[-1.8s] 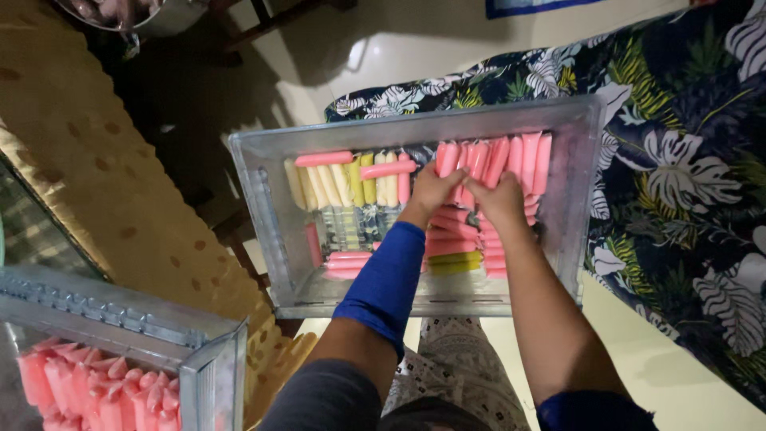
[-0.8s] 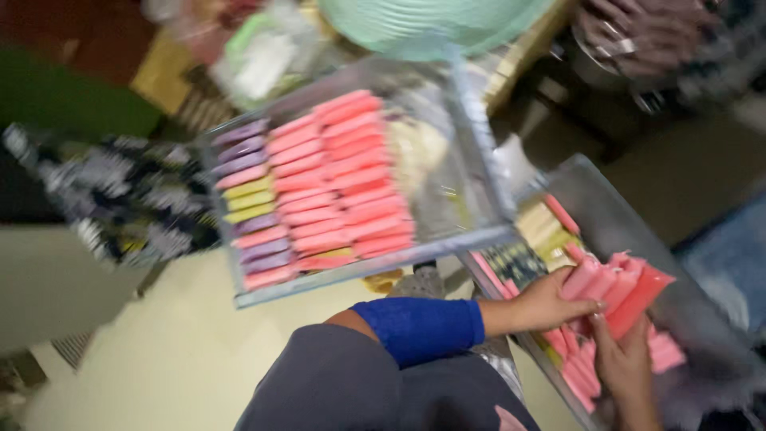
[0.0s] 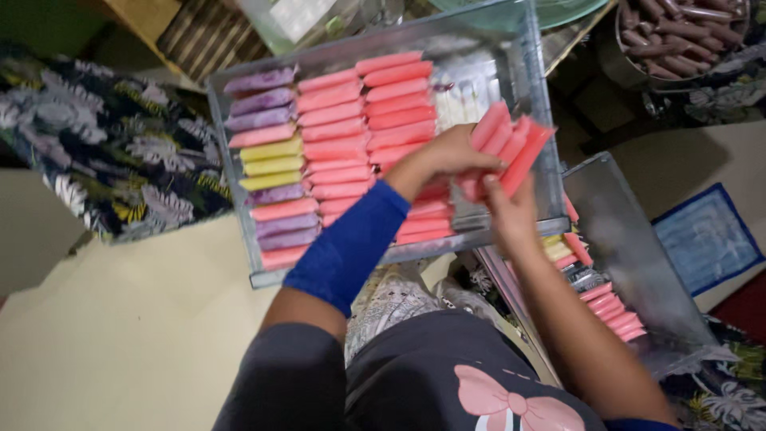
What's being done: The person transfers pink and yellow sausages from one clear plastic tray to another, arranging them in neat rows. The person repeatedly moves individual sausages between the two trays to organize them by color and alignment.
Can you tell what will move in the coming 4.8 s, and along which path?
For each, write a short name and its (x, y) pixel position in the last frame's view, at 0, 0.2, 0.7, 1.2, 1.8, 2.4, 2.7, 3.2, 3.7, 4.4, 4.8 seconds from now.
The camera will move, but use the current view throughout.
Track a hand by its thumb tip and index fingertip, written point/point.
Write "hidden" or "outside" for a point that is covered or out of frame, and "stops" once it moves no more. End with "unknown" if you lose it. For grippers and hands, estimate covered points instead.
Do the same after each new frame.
bunch of pink sausages: (509, 150) (496, 161) (501, 189) (492, 189) (490, 183) (488, 188) (487, 188) (488, 188) (469, 176) (482, 181) (482, 181)
bunch of pink sausages: (578, 248) (578, 248) (578, 248) (578, 248) (578, 248) (578, 248) (578, 248) (578, 248) (578, 248) (553, 244) (557, 262)
left hand: (501, 165)/(496, 143) (489, 177)/(480, 161) (481, 202)/(474, 183) (481, 174)/(489, 158) (483, 189)/(494, 161) (479, 184)/(493, 157) (473, 185)/(485, 153) (464, 225)/(497, 153) (446, 204)/(457, 154) (534, 305)/(547, 287) (497, 276)/(499, 259)
right hand: (489, 175)/(499, 157) (478, 176)/(481, 164) (476, 212)/(472, 215) (492, 224)/(509, 221) (491, 219)/(488, 205) (507, 205)/(519, 186) (507, 216)/(516, 197) (477, 236)/(508, 200) (471, 193)/(484, 159) (552, 260)/(564, 250) (557, 256)/(565, 256)

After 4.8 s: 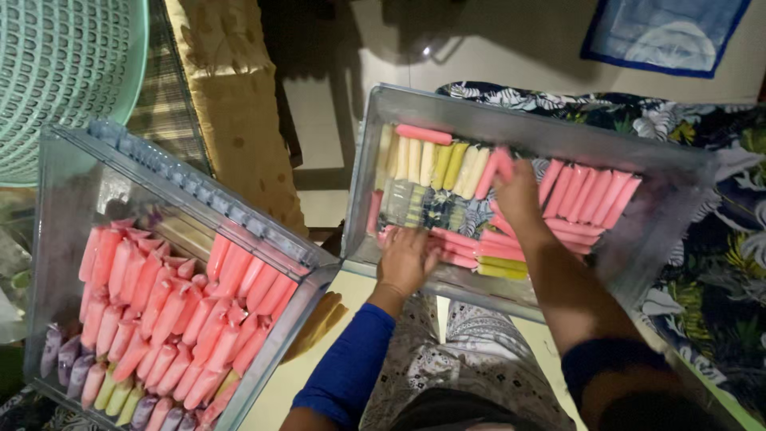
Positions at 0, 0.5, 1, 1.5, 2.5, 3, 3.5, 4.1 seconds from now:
bunch of pink sausages: (504, 166) (507, 159) (512, 160) (510, 166) (509, 164) (519, 169) (523, 189) (501, 232)
left hand: (437, 251)/(428, 232) (445, 253)/(433, 239) (445, 253)/(436, 243) (451, 253)/(440, 247) (448, 249)/(441, 244) (449, 252)/(440, 244) (441, 253)/(432, 246) (435, 250)/(428, 245)
right hand: (495, 163)/(505, 155) (481, 145)/(501, 160) (489, 145)/(504, 155) (496, 157)/(501, 158) (499, 154)/(499, 149) (507, 164)/(505, 149) (511, 197)/(516, 188) (497, 254)/(510, 219)

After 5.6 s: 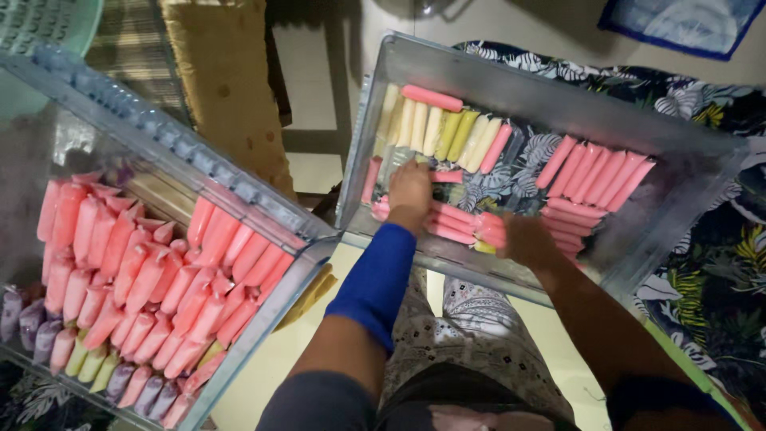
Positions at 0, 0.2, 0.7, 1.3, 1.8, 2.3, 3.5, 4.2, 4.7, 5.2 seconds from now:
bunch of pink sausages: (491, 230) (497, 230) (566, 241) (278, 207) (252, 252) (233, 249) (236, 181) (243, 168) (244, 173) (243, 165)
single pink sausage: (440, 176) (443, 180) (460, 190) (320, 230) (311, 269) (316, 265) hidden hidden hidden hidden
left hand: (426, 170)/(426, 167) (437, 171)/(435, 169) (463, 203)/(452, 195) (306, 238)/(301, 232) (295, 298)/(298, 289) (255, 254)/(247, 237) (258, 134)/(220, 101) (282, 195)/(237, 104) (276, 207)/(226, 121) (269, 203)/(224, 116)
right hand: (491, 249)/(501, 228) (498, 254)/(511, 229) (554, 238)/(555, 225) (360, 227)/(332, 145) (319, 248)/(292, 206) (312, 245)/(258, 212) (296, 222)/(287, 212) (284, 170)/(285, 109) (304, 184)/(278, 118) (288, 158)/(287, 107)

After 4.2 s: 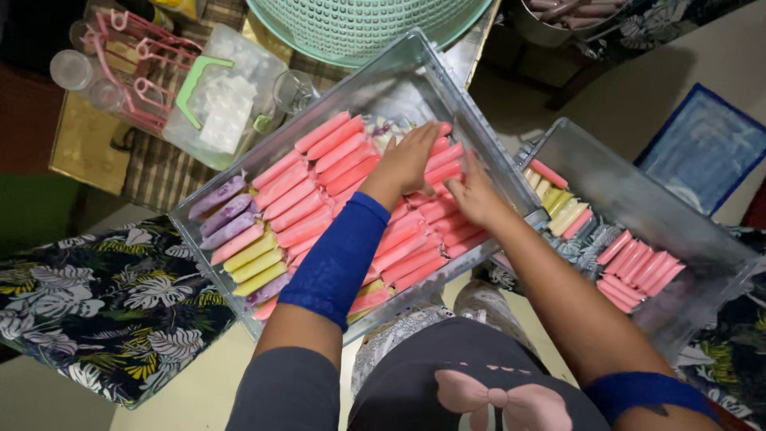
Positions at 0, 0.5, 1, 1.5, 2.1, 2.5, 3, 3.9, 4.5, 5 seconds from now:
small bunch of pink sausages: hidden hidden hidden hidden hidden hidden (620, 252) (620, 252) (608, 249) (604, 249)
left hand: (430, 197)/(438, 124) (417, 205)/(424, 132) (412, 201)/(423, 128) (410, 195)/(414, 138) (417, 214)/(417, 133) (415, 212)/(411, 129) (536, 236)/(551, 205) (594, 262)/(584, 246) (613, 256)/(590, 247) (608, 255)/(585, 249)
right hand: (446, 179)/(466, 140) (451, 195)/(453, 144) (452, 172)/(459, 141) (437, 179)/(443, 138) (460, 199)/(449, 177) (458, 209)/(457, 180) (547, 281)/(550, 271) (609, 271)/(649, 268) (597, 269)/(637, 277) (599, 275)/(633, 270)

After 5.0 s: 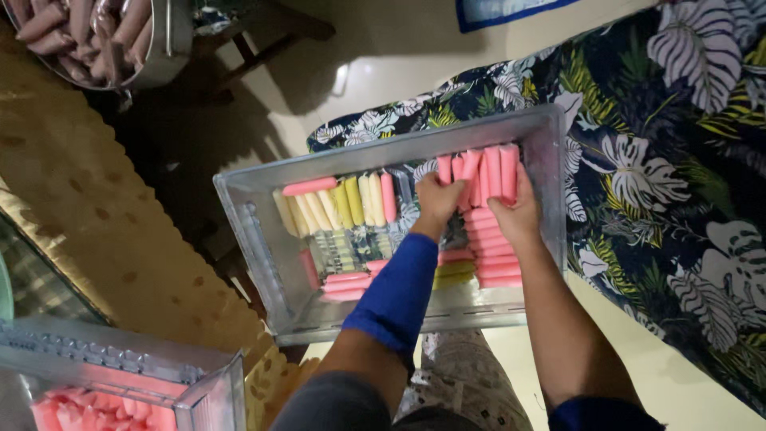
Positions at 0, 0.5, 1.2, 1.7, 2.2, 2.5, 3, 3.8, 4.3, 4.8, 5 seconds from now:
small bunch of pink sausages: (458, 171) (457, 173) (453, 172) (445, 177) (447, 177) (448, 177) (448, 174) (433, 178) stops
left hand: (469, 174)/(450, 178) (463, 180)/(462, 167) (463, 162)/(454, 159) (458, 180)/(421, 162) (469, 189)/(429, 167) (471, 189)/(430, 169) (482, 194)/(426, 170) (455, 184)/(428, 177) (445, 182)/(425, 170) (453, 179)/(422, 167) (453, 178)/(423, 169)
right hand: (483, 194)/(517, 152) (491, 185)/(516, 136) (451, 191)/(480, 149) (482, 195)/(502, 196) (476, 210)/(497, 216) (480, 208)/(505, 194) (488, 215)/(507, 191) (456, 181)/(472, 143) (467, 186)/(465, 152) (471, 207)/(471, 179) (469, 206)/(468, 180)

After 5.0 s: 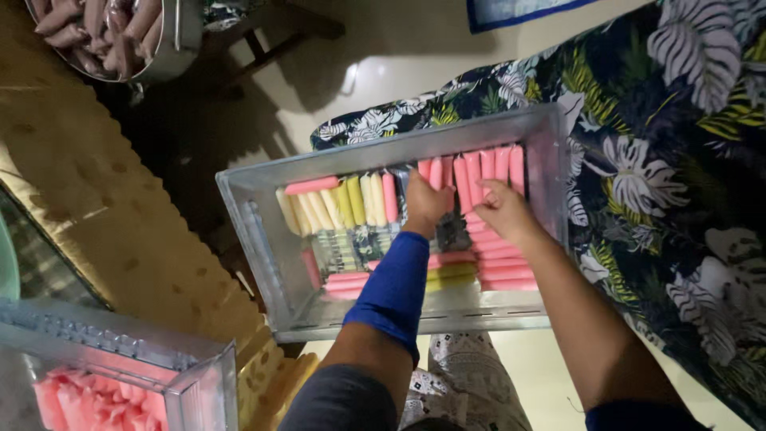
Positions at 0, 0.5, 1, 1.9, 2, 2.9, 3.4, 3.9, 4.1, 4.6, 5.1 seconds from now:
small bunch of pink sausages: (436, 174) (416, 206) (422, 265) (435, 267) (438, 266) (447, 272) (456, 264) (413, 289) (235, 365) (176, 248) (148, 283)
pair of pink sausages: (468, 177) (468, 177) (466, 167) (470, 164) (468, 191) (478, 194) (484, 188) (511, 175) (493, 187) (424, 158) (91, 302)
left hand: (456, 179)/(427, 168) (438, 216)/(415, 211) (435, 272)/(422, 250) (446, 270)/(427, 254) (449, 271)/(430, 255) (449, 283)/(435, 259) (459, 274)/(446, 254) (430, 309)/(414, 289) (251, 378)/(241, 357) (186, 268)/(161, 248) (199, 304)/(148, 294)
right hand: (472, 207)/(473, 181) (454, 217)/(452, 190) (462, 208)/(453, 199) (470, 203)/(449, 180) (475, 186)/(451, 168) (497, 190)/(474, 168) (526, 180)/(490, 168) (530, 184)/(535, 166) (505, 205)/(519, 194) (432, 189)/(447, 185) (106, 279)/(97, 270)

